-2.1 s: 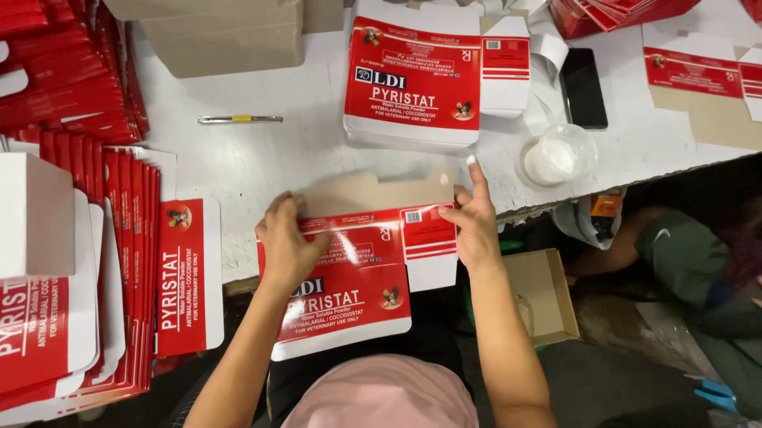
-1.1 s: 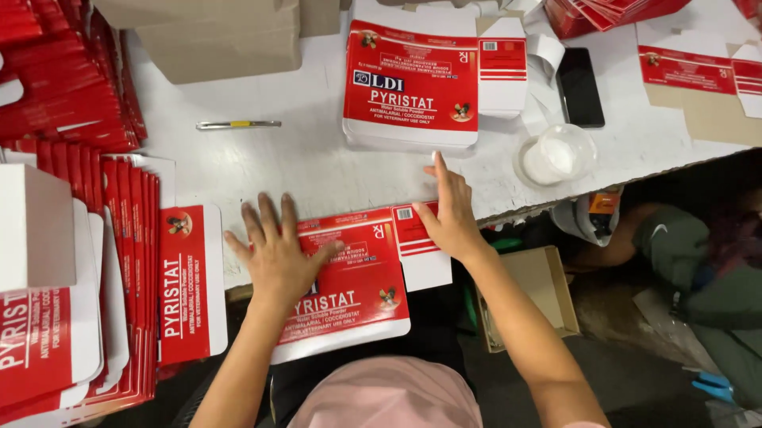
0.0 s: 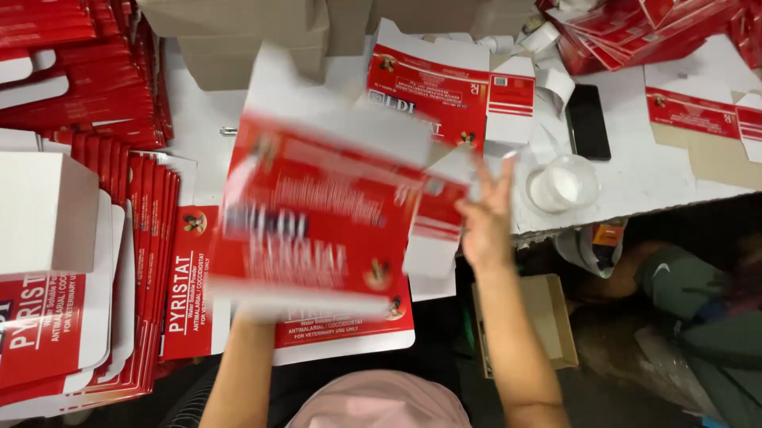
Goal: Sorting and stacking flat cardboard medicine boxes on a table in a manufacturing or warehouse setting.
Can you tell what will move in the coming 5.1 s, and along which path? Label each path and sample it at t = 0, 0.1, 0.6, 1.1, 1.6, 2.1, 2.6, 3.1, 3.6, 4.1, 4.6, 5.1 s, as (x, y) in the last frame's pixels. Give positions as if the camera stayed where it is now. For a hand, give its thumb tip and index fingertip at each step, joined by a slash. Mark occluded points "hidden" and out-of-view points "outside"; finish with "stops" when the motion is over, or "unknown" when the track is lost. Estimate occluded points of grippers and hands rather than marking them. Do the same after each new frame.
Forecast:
red and white Pyristat carton: (333, 200) (337, 286) (387, 287) (356, 265) (357, 266) (349, 268) (338, 270) (352, 290) (342, 273) (338, 266) (350, 285) (342, 269)
left hand: (282, 229)/(298, 221) (267, 226)/(291, 215) (302, 223)/(308, 232) (312, 246)/(277, 212) (329, 256)/(282, 222) (325, 257)/(275, 220) (320, 251)/(272, 231) (291, 231)/(295, 216) (338, 239)/(290, 196) (340, 243)/(275, 195) (326, 220)/(295, 213) (350, 242)/(325, 207)
right hand: (467, 204)/(516, 152) (447, 219)/(489, 168) (467, 209)/(454, 184) (434, 226)/(460, 180) (436, 222)/(445, 198) (315, 241)/(299, 214) (382, 218)/(391, 175) (423, 210)/(438, 169) (371, 205)/(368, 169) (420, 216)/(430, 188) (442, 198)/(443, 172) (418, 203)/(425, 173)

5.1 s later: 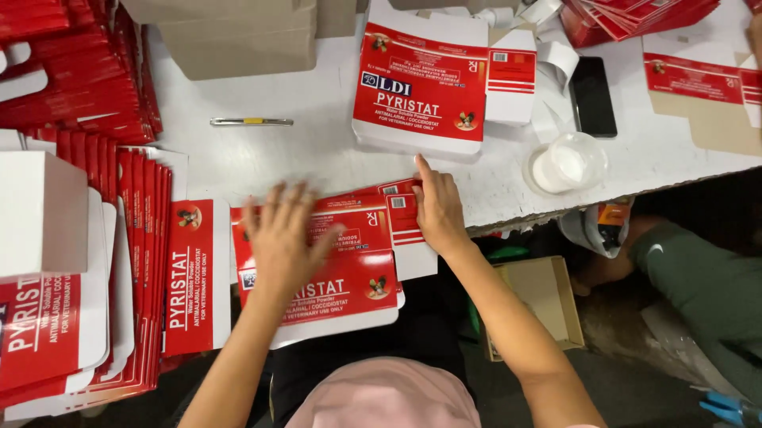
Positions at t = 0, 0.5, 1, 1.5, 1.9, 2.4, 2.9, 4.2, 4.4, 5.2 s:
red and white Pyristat carton: (433, 77) (433, 77) (436, 80) (437, 80) (370, 118) (313, 260) (331, 257) (338, 250) stops
left hand: (343, 227)/(317, 192) (357, 237)/(343, 192) (352, 238)/(338, 204) (353, 237)/(338, 203) (301, 213)/(313, 196) (244, 215)/(231, 196) (249, 215)/(237, 187) (314, 245)/(262, 201) stops
right hand: (414, 185)/(420, 154) (498, 64)/(554, 31) (500, 77)/(576, 25) (524, 48)/outside (509, 131)/(596, 68) (433, 188)/(458, 146) (429, 202)/(443, 153) (579, 194)/(589, 173) (528, 195)/(530, 167) (393, 204)/(404, 163)

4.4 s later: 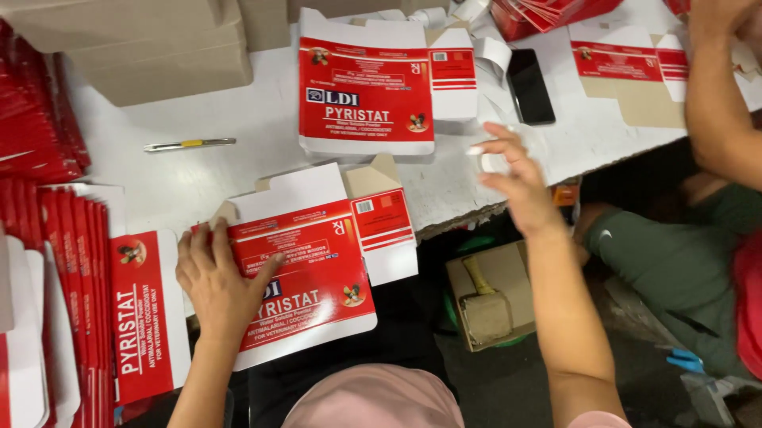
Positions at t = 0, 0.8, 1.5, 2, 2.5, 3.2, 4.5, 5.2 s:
red and white Pyristat carton: (304, 262) (305, 259) (301, 259) (316, 271) (289, 265) (287, 267) (294, 277) (294, 277)
red and white Pyristat carton: (379, 87) (379, 87) (379, 87) (379, 87) (379, 87) (379, 87) (379, 87) (286, 190)
left hand: (280, 258)/(220, 223) (283, 256)/(222, 223) (282, 255)/(215, 233) (231, 236)/(229, 213) (240, 230)/(205, 211) (279, 244)/(194, 206) (312, 257)/(296, 230) (266, 252)/(266, 236)
right hand: (479, 184)/(477, 158) (353, 208)/(358, 168) (308, 214)/(298, 177) (386, 173)/(416, 120) (295, 179)/(285, 143) (380, 180)/(400, 144) (424, 80)/(459, 38) (418, 165)/(460, 97)

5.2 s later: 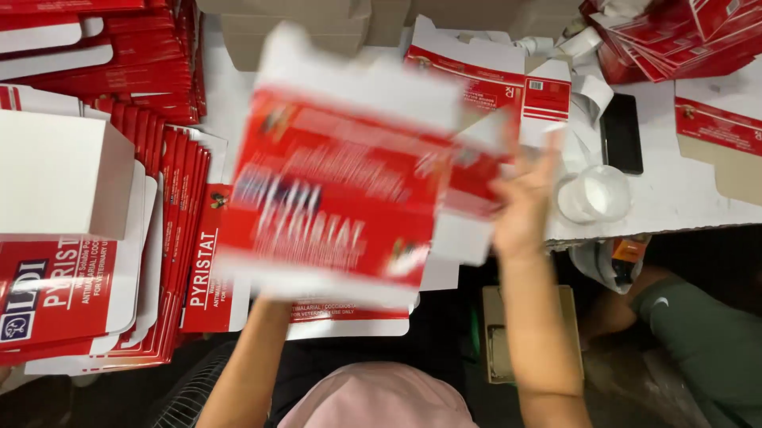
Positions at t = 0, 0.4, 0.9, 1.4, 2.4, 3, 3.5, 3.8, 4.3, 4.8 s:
red and white Pyristat carton: (363, 178) (335, 266) (368, 263) (347, 258) (359, 241) (357, 245) (348, 251) (363, 272) (349, 239) (349, 248)
left hand: (330, 231)/(332, 217) (244, 212)/(256, 210) (280, 197)/(293, 192) (274, 215)/(258, 185) (339, 239)/(278, 200) (337, 239)/(281, 199) (282, 214)/(281, 188) (298, 209)/(301, 204) (341, 228)/(290, 184) (349, 242)/(295, 192)
right hand: (502, 184)/(561, 127) (449, 210)/(477, 161) (481, 193)/(473, 162) (442, 213)/(455, 170) (364, 218)/(355, 181) (330, 213)/(314, 192) (446, 183)/(494, 135) (434, 197)/(458, 159) (372, 166)/(371, 125) (369, 180)/(365, 143)

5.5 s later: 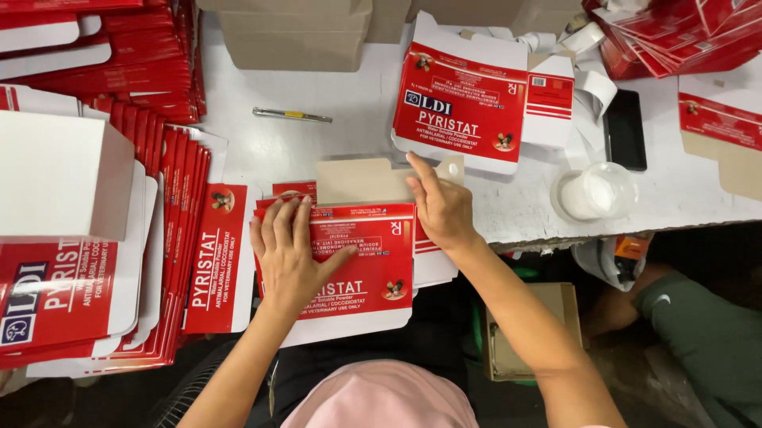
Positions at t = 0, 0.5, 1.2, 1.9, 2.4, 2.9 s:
red and white Pyristat carton: (351, 250) (354, 256) (361, 269) (354, 277) stops
left hand: (354, 248)/(303, 196) (355, 250)/(303, 196) (349, 237)/(297, 184) (387, 334)/(340, 253) unknown
right hand: (410, 180)/(413, 152) (399, 205)/(389, 165) (470, 194)/(478, 157) (429, 197)/(441, 162) stops

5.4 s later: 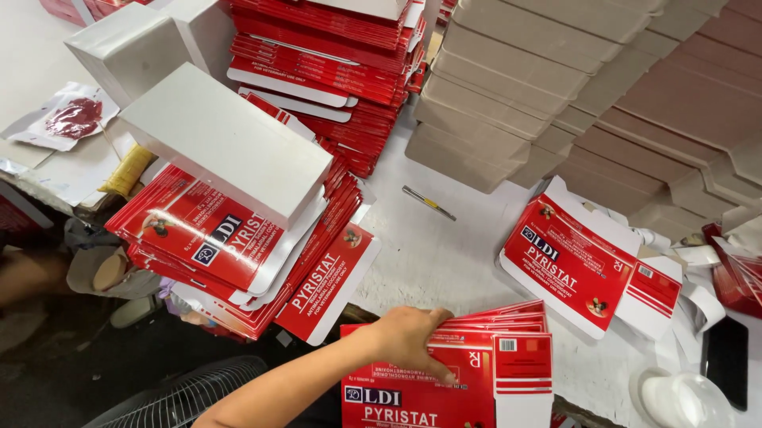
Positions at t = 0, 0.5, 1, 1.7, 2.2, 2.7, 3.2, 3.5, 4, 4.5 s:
bundle of folded red Pyristat cartons: (446, 371) (523, 291) (552, 281) (484, 289) (488, 289) (486, 305) (541, 365) (541, 374) (546, 355) (542, 352)
left hand: (453, 379)/(443, 314) (454, 323)/(445, 253) (463, 315)/(444, 285) (431, 297)/(426, 257) (403, 260)/(395, 217) (416, 268)/(408, 243) (425, 292)/(424, 292) (435, 299)/(427, 296) (421, 287)/(440, 287) (428, 284)/(441, 278)

